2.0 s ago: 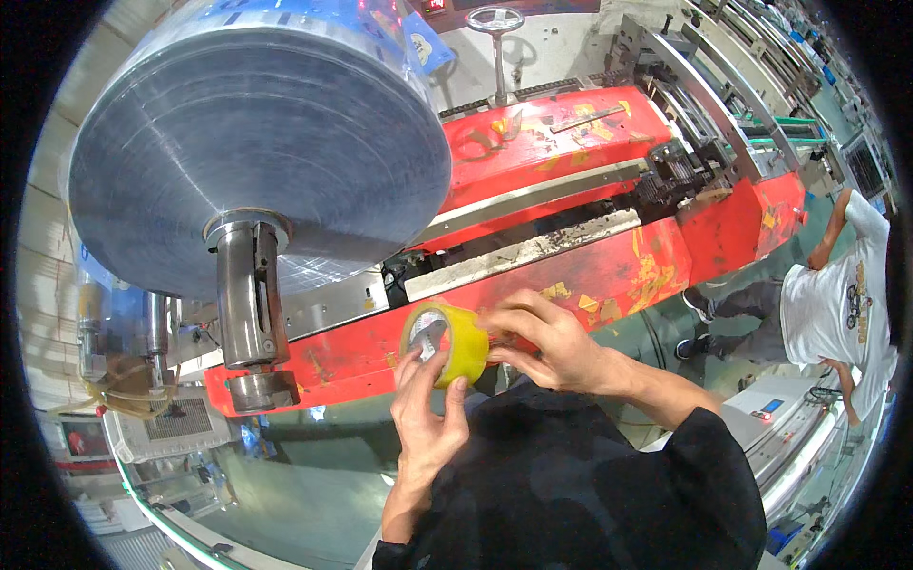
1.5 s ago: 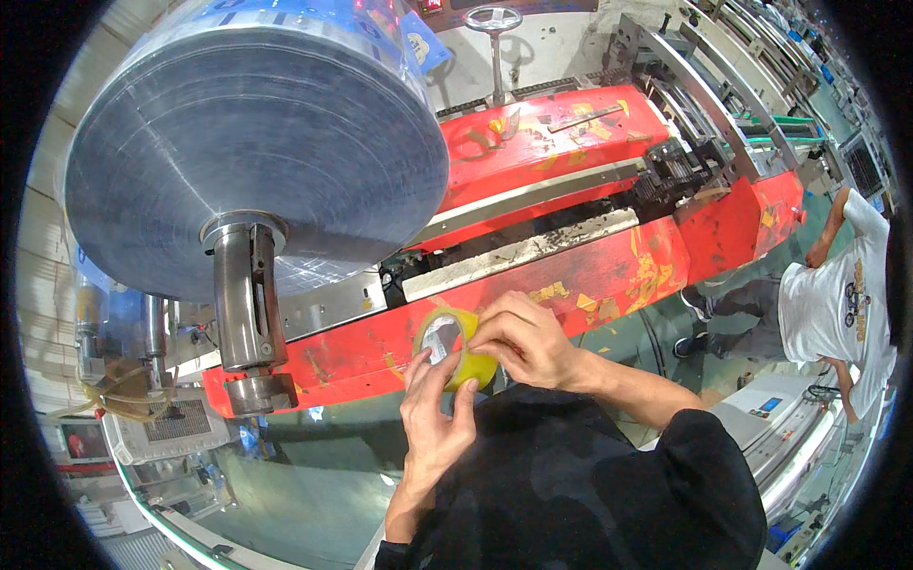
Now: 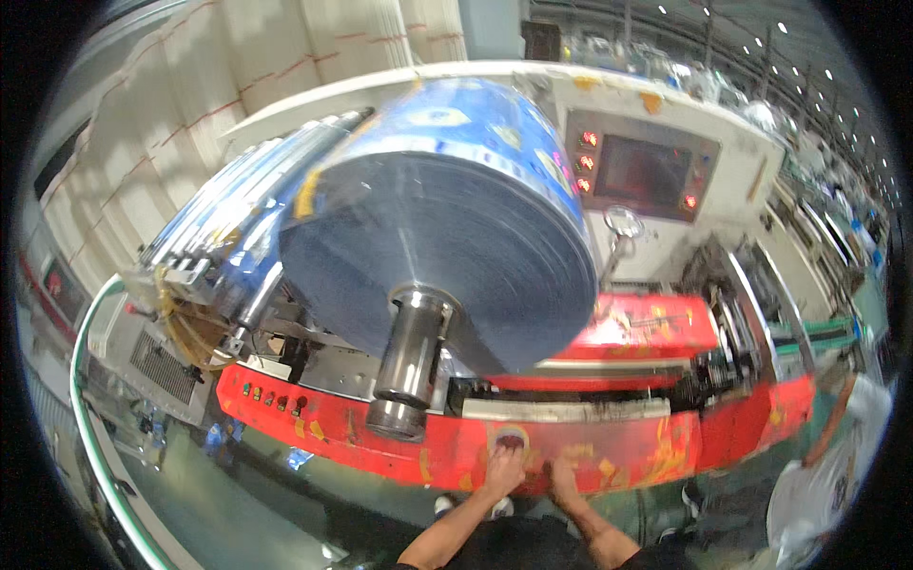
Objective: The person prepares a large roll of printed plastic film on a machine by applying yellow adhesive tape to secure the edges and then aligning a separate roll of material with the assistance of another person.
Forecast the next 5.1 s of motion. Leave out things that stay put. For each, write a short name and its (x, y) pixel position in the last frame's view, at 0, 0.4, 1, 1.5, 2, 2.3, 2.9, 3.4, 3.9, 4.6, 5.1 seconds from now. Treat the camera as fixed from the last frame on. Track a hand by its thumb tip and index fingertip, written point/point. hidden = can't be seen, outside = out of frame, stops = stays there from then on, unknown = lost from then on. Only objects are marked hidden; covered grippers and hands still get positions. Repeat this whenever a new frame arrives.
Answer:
large roll of blue printed plastic film: (439, 228) (439, 228) (439, 228) (458, 209) (458, 205) (465, 217) (464, 233) (468, 215) (466, 220) (443, 192) (454, 208)
left hand: (518, 464)/(518, 455) (522, 456)/(520, 446) (357, 389)/(366, 380) (406, 124)/(412, 121) (444, 112)/(446, 101) (426, 115)/(434, 104) unknown
right hand: (551, 463)/(549, 452) (553, 457)/(561, 447) (641, 313)/(647, 304) (415, 83)/(429, 99) (584, 135)/(582, 135) (570, 238)/(547, 250) (624, 252)/(609, 245) (691, 184)/(683, 192) (693, 182)/(685, 192) (311, 10)/(346, 24) (451, 120)/(470, 86)

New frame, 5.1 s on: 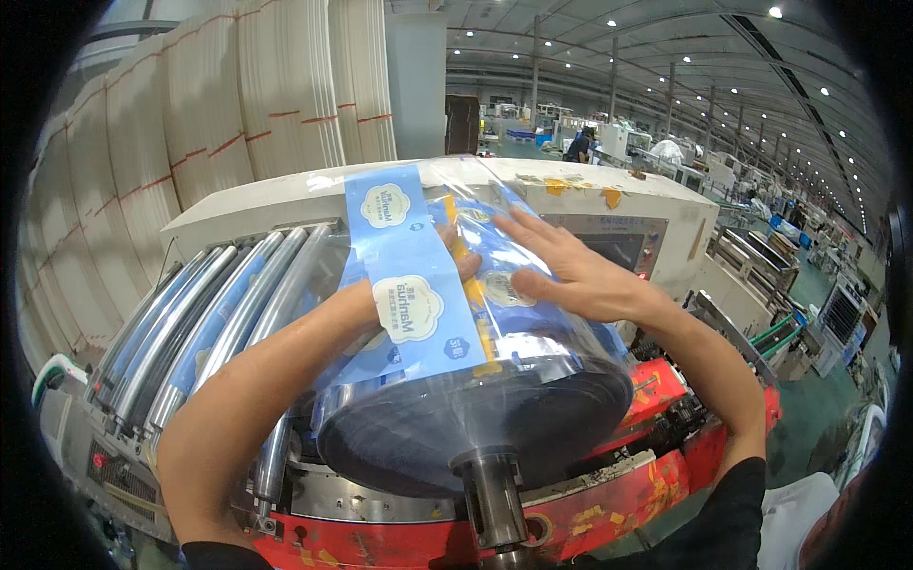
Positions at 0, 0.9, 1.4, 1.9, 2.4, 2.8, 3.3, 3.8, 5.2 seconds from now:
large roll of blue printed plastic film: (471, 349) (465, 349) (510, 340) (452, 349) (420, 332) (411, 332) (445, 333) (445, 333) (402, 324)
left hand: (472, 262)/(458, 246) (421, 291)/(424, 278) (300, 297)/(301, 242) (416, 416)/(397, 368) (414, 415)/(409, 373) (420, 418)/(416, 380) (407, 407)/(404, 376) (404, 403)/(407, 375) (425, 402)/(415, 371)
right hand: (515, 290)/(503, 232) (450, 251)/(446, 227) (460, 249)/(462, 225) (440, 256)/(456, 228) (433, 276)/(417, 249) (432, 264)/(433, 233) (482, 223)/(487, 210) (418, 225)/(419, 214) (490, 72)/(479, 81)

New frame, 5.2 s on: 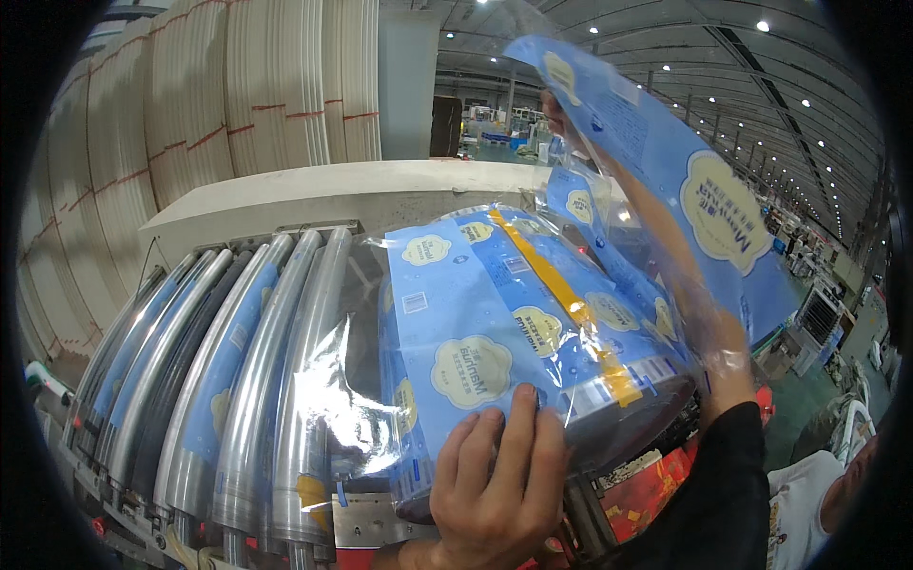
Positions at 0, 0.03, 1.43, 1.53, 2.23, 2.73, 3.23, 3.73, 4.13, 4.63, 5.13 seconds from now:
large roll of blue printed plastic film: (525, 353) (539, 354) (584, 353) (585, 355) (578, 359) (576, 352) (570, 367) (568, 360) (566, 359) (571, 360) (563, 363)
left hand: (586, 445)/(587, 416) (583, 446)/(583, 414) (554, 444)/(586, 409) (555, 443)/(589, 405) (574, 437)/(602, 394) (557, 454)/(591, 404) (568, 450)/(606, 400) (555, 448)/(596, 397) (580, 443)/(622, 396) (566, 448)/(603, 400) (575, 451)/(610, 392)
right hand: (602, 76)/(581, 81) (582, 72)/(564, 77) (481, 110)/(475, 93) (480, 96)/(475, 80) (471, 128)/(464, 107) (540, 180)/(524, 171) (515, 231)/(502, 210) (525, 230)/(525, 204) (520, 224)/(529, 206) (520, 229)/(516, 205) (510, 227)/(518, 207)

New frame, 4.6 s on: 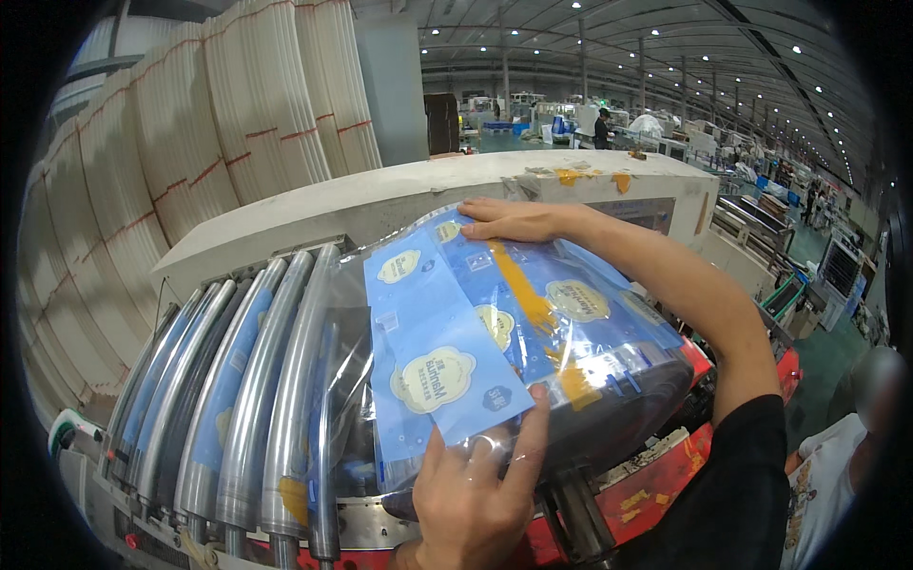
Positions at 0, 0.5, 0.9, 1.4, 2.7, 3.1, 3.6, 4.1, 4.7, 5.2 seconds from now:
left hand: (510, 445)/(537, 394) (518, 448)/(540, 387) (566, 496)/(573, 475) (556, 426)/(554, 364) (620, 388)/(608, 343) (610, 396)/(601, 360) (585, 397)/(576, 372) (595, 400)/(584, 372) (624, 406)/(604, 376) (631, 396)/(607, 367)
right hand: (466, 231)/(467, 206) (459, 230)/(471, 207) (454, 231)/(467, 207) (519, 217)/(510, 202) (615, 264)/(583, 249) (612, 261)/(596, 236) (437, 268)/(429, 240) (407, 281)/(407, 250) (364, 287)/(365, 261) (392, 249)/(397, 243)

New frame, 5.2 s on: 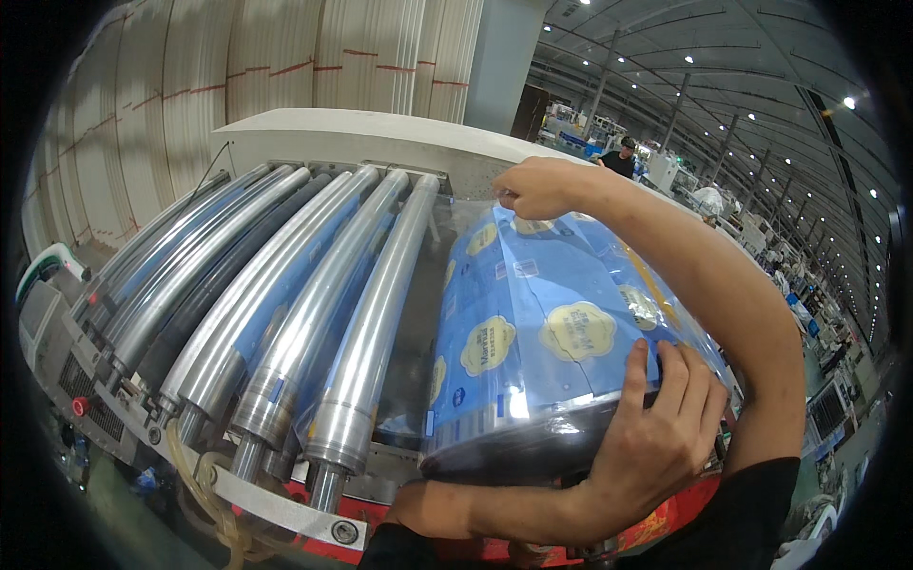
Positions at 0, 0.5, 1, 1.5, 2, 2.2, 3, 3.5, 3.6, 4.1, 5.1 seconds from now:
yellow adhesive tape roll: hidden hidden hidden hidden hidden hidden (505, 560) outside outside outside outside
large roll of blue printed plastic film: (568, 342) (569, 342) (570, 340) (569, 338) (564, 390) stops
left hand: (706, 405)/(693, 376) (696, 405)/(686, 376) (687, 402)/(685, 371) (695, 407)/(705, 364) outside outside (500, 566)/(510, 544) outside outside outside outside
right hand: (510, 205)/(511, 202) (484, 210)/(491, 191) (501, 212)/(505, 199) (519, 211)/(522, 191) (821, 250)/(796, 232) (798, 537)/(781, 533) (516, 562)/(519, 549) (547, 566)/(533, 549) outside/(528, 555) outside/(511, 565) (626, 548)/(623, 549)

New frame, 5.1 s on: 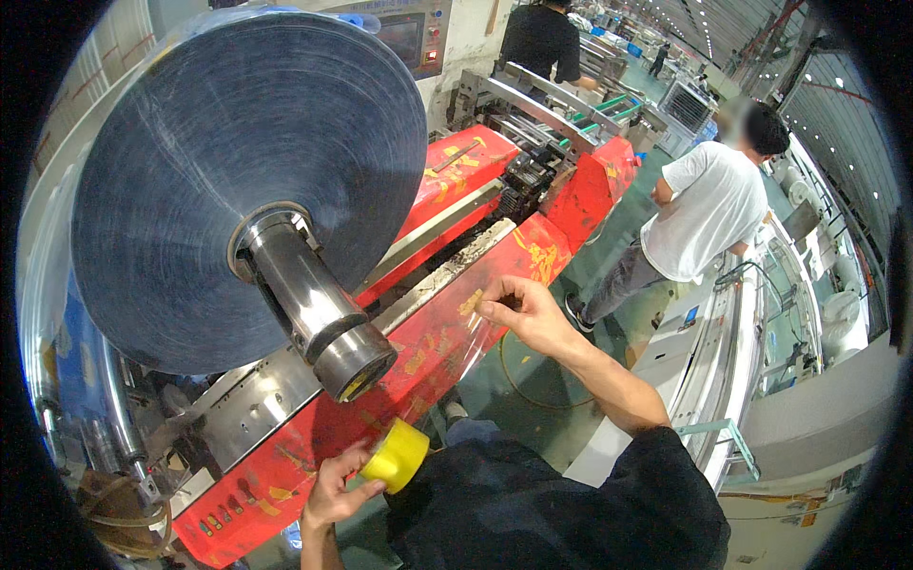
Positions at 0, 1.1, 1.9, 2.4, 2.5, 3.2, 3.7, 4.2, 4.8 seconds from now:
yellow adhesive tape roll: (395, 456) (390, 466) (468, 461) (517, 370) (563, 365) (646, 335) (630, 358) (450, 304) (425, 319)
long translucent strip of tape: (451, 370) (495, 356) (606, 327) (667, 342) (684, 354) (778, 354) (766, 391) (769, 378) (761, 336)
left hand: (381, 482)/(374, 472) (384, 469)/(380, 465) (468, 469)/(449, 461) (544, 394)/(542, 362) (593, 393)/(602, 368) (696, 387)/(700, 374) (687, 410)/(687, 395) (472, 315)/(465, 304) (454, 336)/(452, 326)
right hand: (482, 304)/(484, 306) (588, 246)/(588, 252) (688, 231)/(685, 232) (772, 263)/(767, 260) (796, 279)/(790, 278) (815, 303)/(813, 310) (808, 285)/(809, 287) (793, 279)/(793, 281) (773, 237)/(769, 235)

